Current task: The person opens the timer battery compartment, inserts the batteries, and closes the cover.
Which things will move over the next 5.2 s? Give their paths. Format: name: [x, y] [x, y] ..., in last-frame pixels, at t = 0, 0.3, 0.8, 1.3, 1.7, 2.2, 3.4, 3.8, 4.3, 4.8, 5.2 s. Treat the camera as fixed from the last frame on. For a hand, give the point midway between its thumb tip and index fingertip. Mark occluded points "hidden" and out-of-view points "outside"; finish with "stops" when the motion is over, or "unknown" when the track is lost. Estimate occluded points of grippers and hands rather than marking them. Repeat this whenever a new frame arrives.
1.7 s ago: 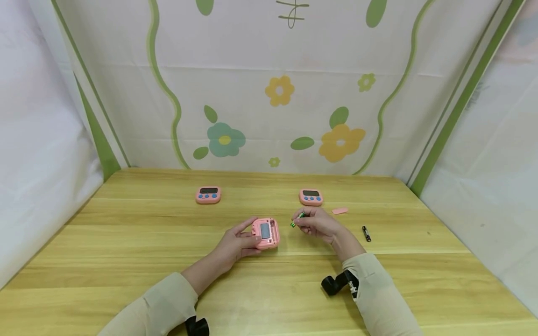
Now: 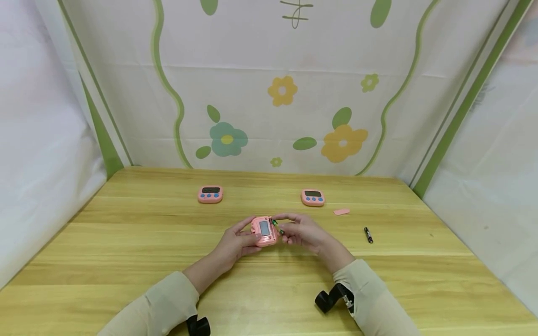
right hand: [275, 224] [273, 225] [273, 232] [271, 231] [271, 230] [270, 231] [272, 230] [273, 229] [273, 227] [306, 211] [337, 200]

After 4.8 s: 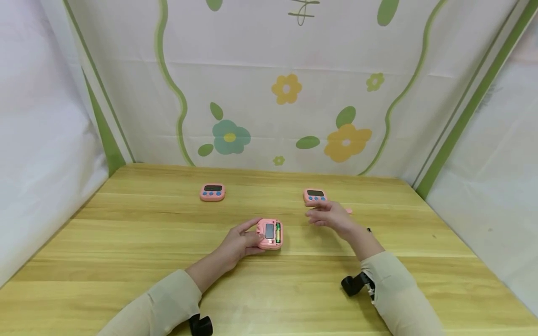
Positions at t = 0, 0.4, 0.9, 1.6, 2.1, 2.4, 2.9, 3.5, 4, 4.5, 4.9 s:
pink battery cover: [349, 211] [349, 211] [349, 211] [345, 211] [344, 212] [343, 211] [342, 211] [345, 209] [341, 207] [322, 213] [309, 221]
right hand: [308, 211] [340, 201] [357, 202] [354, 208] [351, 211] [351, 212] [351, 213] [354, 210] [352, 206] [330, 209] [309, 212]

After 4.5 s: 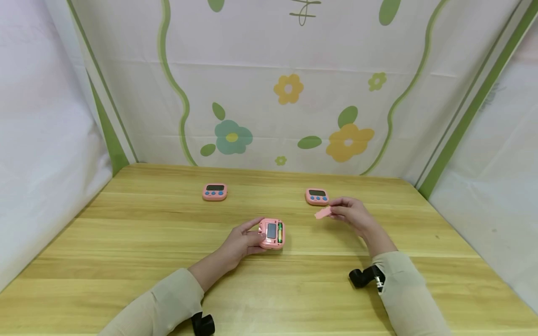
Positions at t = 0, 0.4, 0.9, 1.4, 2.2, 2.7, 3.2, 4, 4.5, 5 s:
pink battery cover: [323, 213] [309, 220] [286, 230] [284, 231] [281, 231] stops
right hand: [331, 209] [311, 211] [287, 219] [285, 220] [281, 219] [280, 224] [278, 224] stops

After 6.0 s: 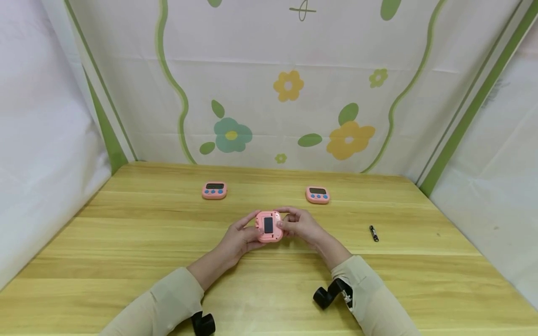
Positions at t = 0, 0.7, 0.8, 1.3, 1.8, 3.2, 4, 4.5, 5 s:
pink digital timer: [269, 227] [271, 222] [272, 221] [270, 221] [266, 226] [269, 223] [269, 224] [272, 210] [274, 193]
right hand: [275, 219] [278, 215] [278, 215] [272, 220] [264, 229] [273, 224] [272, 225] [276, 212] [276, 195]

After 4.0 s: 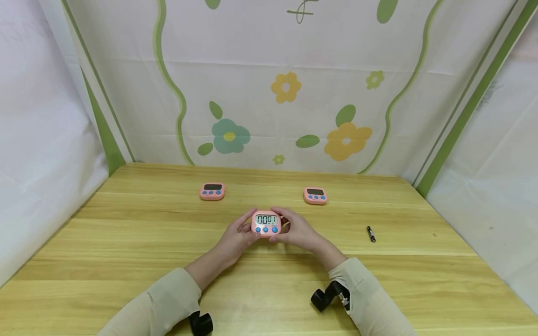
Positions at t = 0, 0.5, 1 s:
pink digital timer: [266, 224] [270, 210] [271, 194]
right hand: [270, 225] [274, 212] [274, 196]

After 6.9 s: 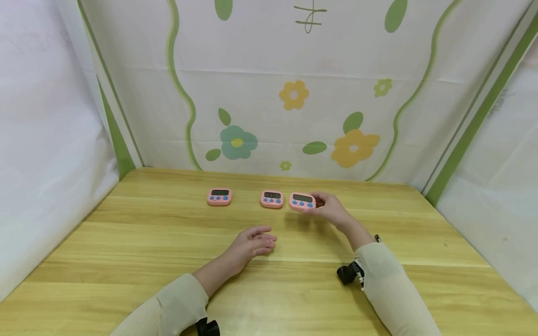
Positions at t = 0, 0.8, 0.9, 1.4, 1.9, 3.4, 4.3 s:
pink digital timer: [303, 202] [282, 222] [280, 224] [274, 231] [273, 231] [275, 236] [276, 241]
right hand: [306, 204] [284, 225] [282, 228] [275, 235] [277, 234] [282, 229] [282, 237]

